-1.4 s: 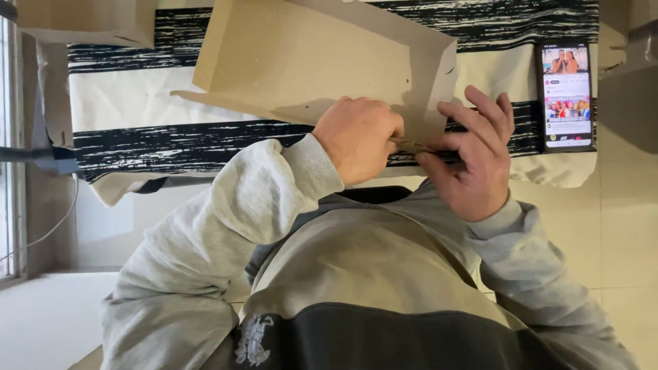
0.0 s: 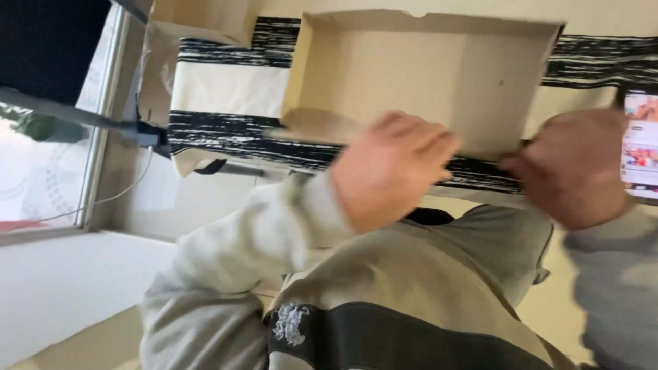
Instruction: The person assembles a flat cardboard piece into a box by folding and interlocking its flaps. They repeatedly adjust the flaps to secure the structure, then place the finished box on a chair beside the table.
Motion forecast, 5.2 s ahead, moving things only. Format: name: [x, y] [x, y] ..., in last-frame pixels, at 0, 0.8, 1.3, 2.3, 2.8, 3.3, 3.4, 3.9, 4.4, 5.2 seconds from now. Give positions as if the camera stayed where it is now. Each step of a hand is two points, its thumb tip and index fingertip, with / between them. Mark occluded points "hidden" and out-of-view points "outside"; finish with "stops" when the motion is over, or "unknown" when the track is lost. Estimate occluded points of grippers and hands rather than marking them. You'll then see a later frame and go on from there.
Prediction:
brown cardboard box tray with folded flaps: [416, 82] [388, 66] [399, 71] [400, 22] [397, 17] [395, 11] [395, 10] [530, 11] [468, 31] [451, 29]
brown cardboard box half (lid): [204, 15] [204, 15] [204, 15] [204, 15] [204, 15] outside outside [433, 19] [468, 50] outside
left hand: [442, 178]/[452, 143] [397, 143]/[394, 144] [398, 151]/[403, 148] [416, 156]/[425, 150] [372, 40]/[381, 14] outside [283, 0]/outside [333, 136]/[345, 122] [414, 153]/[394, 85] [402, 79]/[396, 36]
right hand: [508, 160]/[523, 160] [428, 159]/[430, 151] [417, 152]/[425, 146] [418, 160]/[437, 152] unknown

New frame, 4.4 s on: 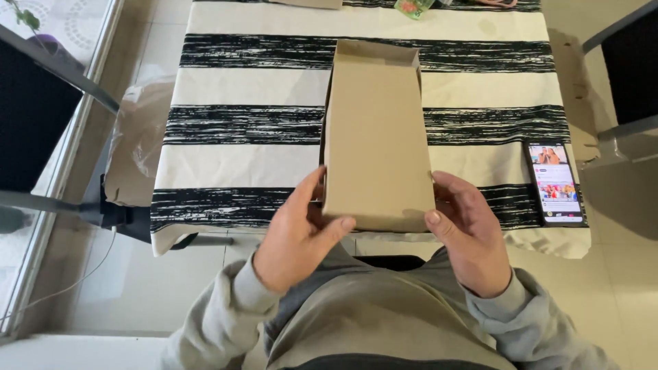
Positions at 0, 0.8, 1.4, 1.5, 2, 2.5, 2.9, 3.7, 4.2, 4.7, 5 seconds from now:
brown cardboard box tray with folded flaps: [376, 128] [367, 126] [370, 127] [370, 127] [366, 123] [386, 111] [406, 121] [405, 114] hidden hidden hidden
brown cardboard box half (lid): [377, 142] [373, 99] [369, 106] [370, 105] [366, 106] [368, 98] [403, 109] [419, 106] hidden hidden hidden
stack of cardboard boxes: [306, 3] [306, 3] [306, 3] [306, 3] [306, 3] [306, 3] [306, 3] [306, 3] [306, 3] [306, 3] outside
left hand: [349, 220]/[329, 167] [335, 162]/[327, 132] [328, 161]/[326, 134] [325, 164]/[334, 140] [328, 165]/[333, 151] [350, 160]/[359, 149] [378, 154]/[372, 147] [351, 187]/[336, 155] [344, 202]/[326, 165] outside outside
right hand: [433, 214]/[438, 176] [411, 178]/[419, 140] [400, 177]/[411, 162] [402, 175]/[415, 160] [408, 171]/[415, 159] [443, 156]/[443, 150] [450, 146]/[454, 141] [427, 201]/[435, 161] outside outside outside

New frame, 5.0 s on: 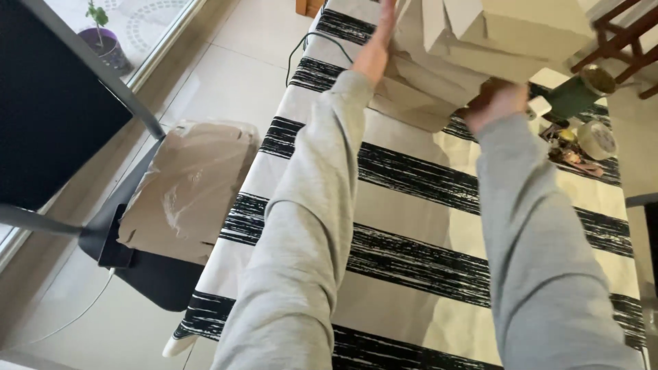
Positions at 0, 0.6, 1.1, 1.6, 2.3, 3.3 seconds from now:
stack of cardboard boxes: [452, 57] [441, 95] [326, 68] [226, 126] [255, 156] hidden
left hand: [381, 11]/[392, 6] [414, 75]/[419, 51] [341, 88]/[348, 75] unknown
right hand: [522, 56]/[490, 51] [383, 84]/[355, 68] [311, 130]/[280, 116] [275, 96]/[259, 90] [286, 168]/[283, 169] [577, 318]/[643, 322]

